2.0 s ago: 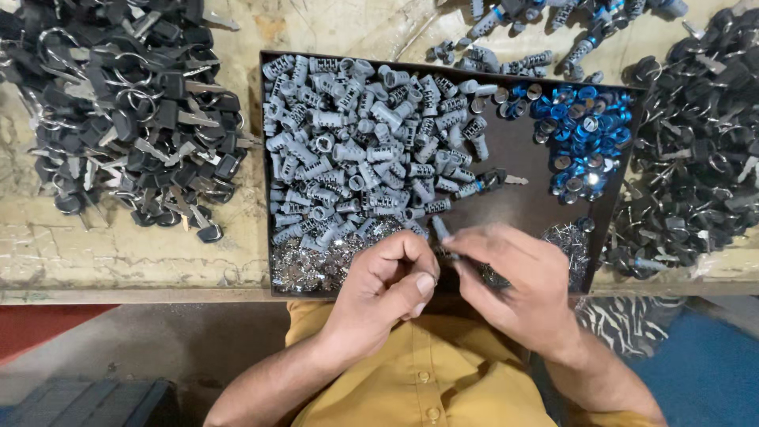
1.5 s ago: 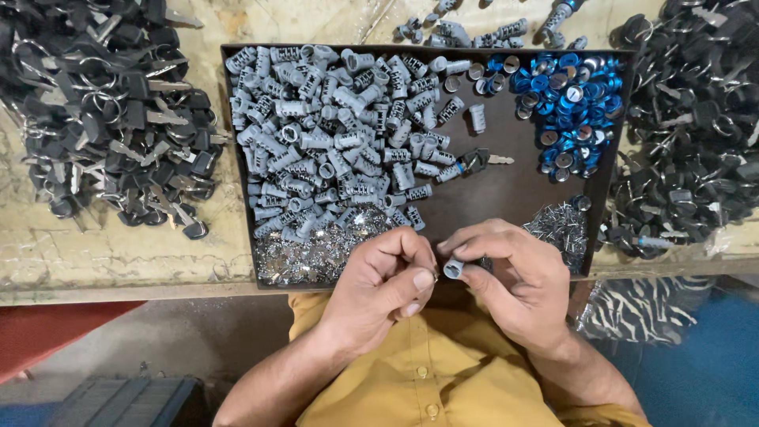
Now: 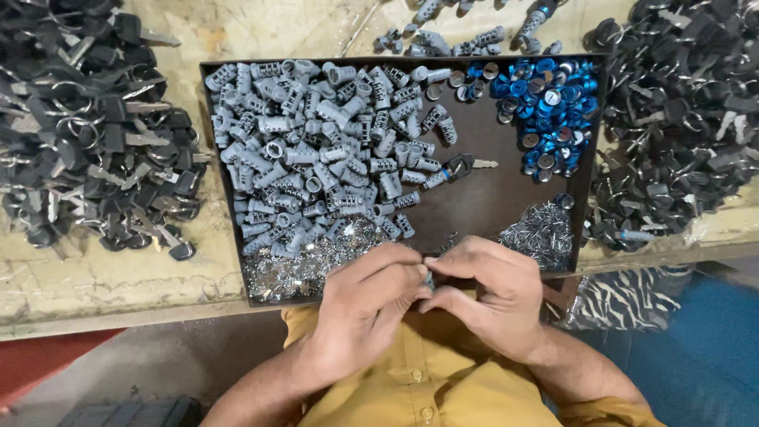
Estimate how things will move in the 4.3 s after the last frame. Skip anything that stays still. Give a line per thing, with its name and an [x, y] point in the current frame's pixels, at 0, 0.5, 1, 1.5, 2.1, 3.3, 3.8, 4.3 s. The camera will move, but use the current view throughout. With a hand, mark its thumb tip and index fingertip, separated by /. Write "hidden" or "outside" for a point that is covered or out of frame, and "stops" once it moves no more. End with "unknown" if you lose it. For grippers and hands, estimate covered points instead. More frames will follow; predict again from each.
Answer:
grey slotted lock cylinder: [428, 280] hidden hidden hidden [440, 277] [407, 259] hidden hidden
blue lock cap: hidden hidden hidden hidden [450, 269] [416, 264] hidden hidden
black-headed key pair with attached cylinder: [460, 166] [460, 166] [460, 166] [460, 166] [460, 166] [460, 244] [457, 278] [436, 267]
left hand: [421, 290]/[417, 281] [401, 281]/[400, 277] [415, 284]/[415, 280] [433, 277]/[425, 274] [442, 286]/[432, 280] [416, 269]/[418, 252] [409, 304]/[433, 279] [426, 271]/[426, 254]
right hand: [423, 298]/[431, 261] [504, 156]/[511, 143] [504, 147]/[505, 128] [515, 148]/[514, 134] [455, 279]/[446, 254] [472, 251]/[483, 232] [454, 283]/[471, 258] [438, 269]/[418, 229]

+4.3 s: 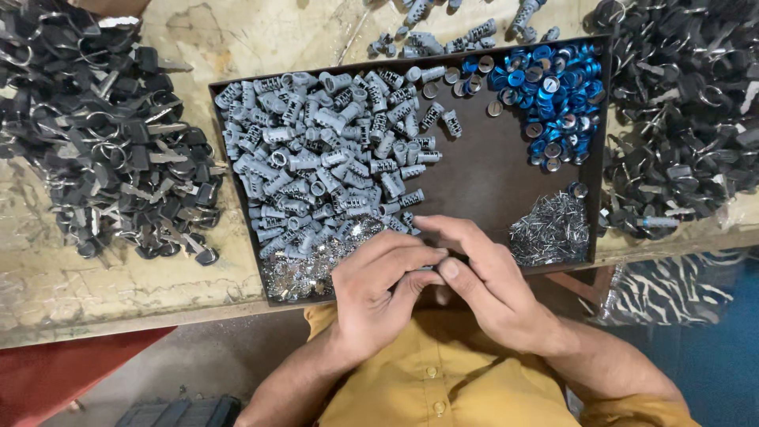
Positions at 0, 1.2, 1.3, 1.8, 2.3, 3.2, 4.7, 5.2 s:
small metal lock shutter: hidden hidden hidden [399, 273] [427, 306] [455, 316] [456, 274] [459, 273]
left hand: [436, 268]/[435, 251] [384, 278]/[389, 260] [380, 268]/[385, 257] [396, 285]/[383, 271] [416, 309]/[418, 299] [445, 321]/[448, 312] [446, 275]/[443, 276] [448, 282]/[439, 279]
right hand: [449, 266]/[427, 227] [450, 241]/[452, 183] [420, 275]/[412, 247] [419, 275]/[413, 260] [428, 311]/[434, 304] [450, 319]/[464, 308] [464, 276]/[466, 273] [465, 276]/[466, 269]

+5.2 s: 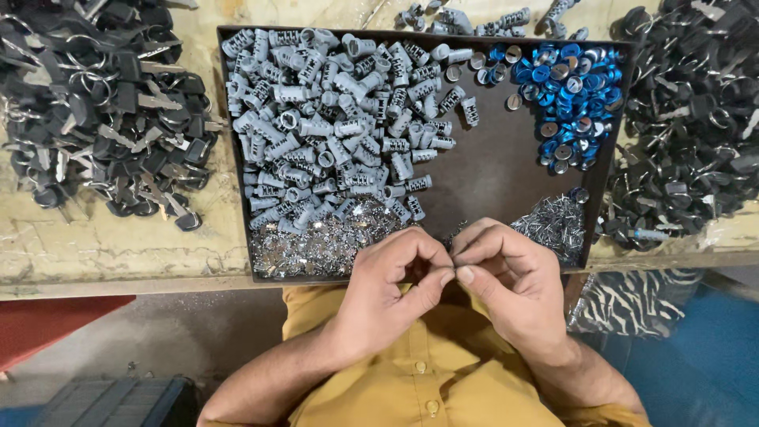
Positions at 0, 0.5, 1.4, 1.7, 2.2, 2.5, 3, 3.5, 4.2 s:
grey slotted lock cylinder: [417, 184] [417, 184] [417, 184] [417, 184] [417, 184] [421, 174] [454, 263] [464, 247] [451, 260]
small metal lock shutter: [455, 268] [423, 257] [447, 262] [449, 261] [442, 256] [422, 250] [436, 260] [436, 259] [440, 265]
left hand: [444, 275]/[435, 272] [416, 261]/[417, 260] [436, 257]/[439, 261] [438, 260]/[441, 264] [439, 256]/[435, 259] [415, 247]/[412, 250] [430, 257]/[426, 261] [429, 256]/[425, 263] [433, 264]/[425, 268]
right hand: [460, 272]/[462, 264] [557, 249]/[557, 240] [449, 264]/[465, 259] [451, 264]/[468, 256] [447, 258]/[459, 240] [431, 189]/[420, 174] [449, 275]/[446, 240] [467, 258]/[466, 237] [461, 261]/[454, 241]

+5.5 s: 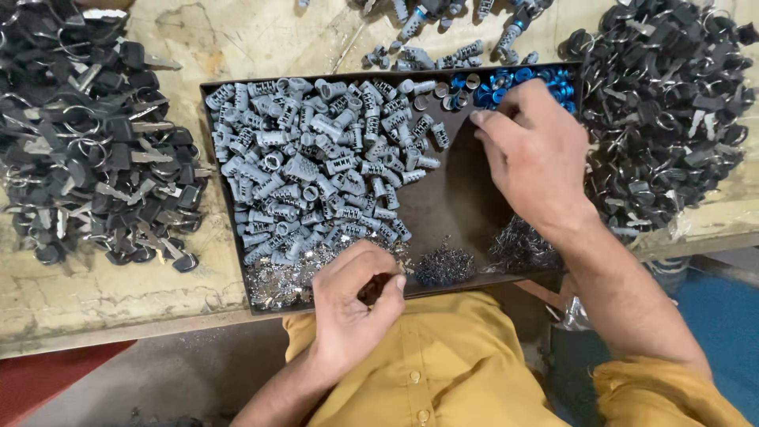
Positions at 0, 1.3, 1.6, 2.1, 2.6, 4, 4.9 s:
grey slotted lock cylinder: hidden [409, 269] [425, 272] [416, 268] hidden [441, 181] [441, 181]
blue lock cap: hidden [417, 269] [432, 272] [423, 268] hidden [453, 175] [453, 175]
black-headed key pair on a ring: hidden hidden [631, 177] [610, 234] [443, 283] [477, 156] [477, 156]
left hand: [399, 278]/[392, 273] [406, 276]/[408, 261] [420, 279]/[424, 262] [410, 270]/[419, 261] [418, 287]/[424, 267] [363, 275]/[356, 267] [438, 326]/[433, 320]
right hand: [480, 130]/[482, 117] [569, 205]/[584, 173] [614, 171]/[636, 156] [629, 241]/[626, 227] [446, 293]/[457, 281] [420, 246]/[416, 233] [442, 335]/[449, 318]

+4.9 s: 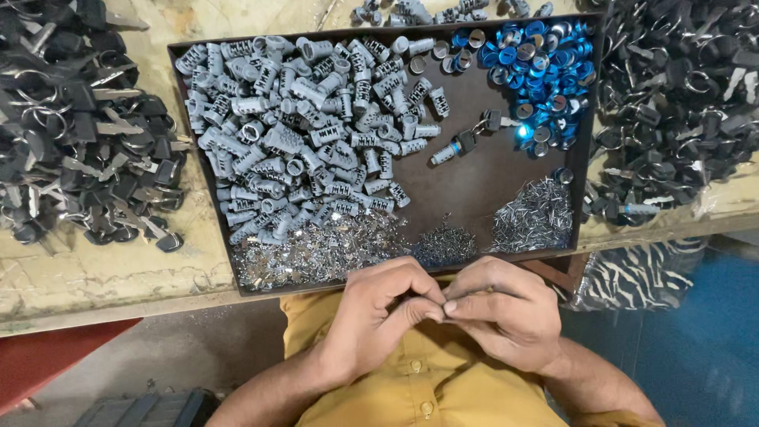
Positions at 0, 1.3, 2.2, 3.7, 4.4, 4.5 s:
small metal lock shutter: [445, 311] [414, 273] [425, 254] [459, 267] [450, 264] [441, 258]
left hand: [438, 310]/[433, 304] [408, 278]/[400, 278] [422, 255]/[418, 257] [449, 267]/[447, 270] [445, 265]/[443, 262] [439, 259]/[436, 260]
right hand: [443, 319]/[450, 302] [485, 223]/[489, 214] [475, 220]/[480, 211] [469, 267]/[470, 259] [468, 263]/[472, 242] [508, 236]/[514, 213]

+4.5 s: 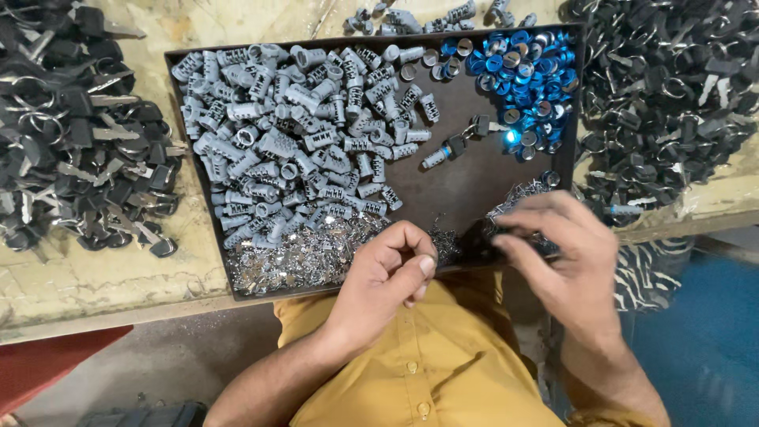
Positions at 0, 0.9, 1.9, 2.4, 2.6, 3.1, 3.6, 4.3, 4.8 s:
grey slotted lock cylinder: hidden hidden hidden hidden hidden hidden [413, 177] [431, 247] [435, 249]
small metal lock shutter: [434, 262] [434, 272] [447, 265] [440, 258] [438, 260] [440, 262] [397, 254] [414, 252] [422, 261]
left hand: [431, 263]/[429, 264] [432, 272]/[428, 276] [437, 259]/[437, 266] [431, 259]/[432, 260] [428, 264]/[427, 263] [433, 265]/[428, 265] [386, 257]/[382, 258] [406, 253]/[403, 257] [416, 260]/[409, 264]
right hand: [499, 239]/[503, 216] [519, 251]/[515, 250] [454, 267]/[465, 258] [441, 263]/[455, 254] [439, 268]/[454, 260] [444, 267]/[454, 255] [419, 183]/[405, 161] [433, 258]/[432, 236] [447, 250]/[428, 235]

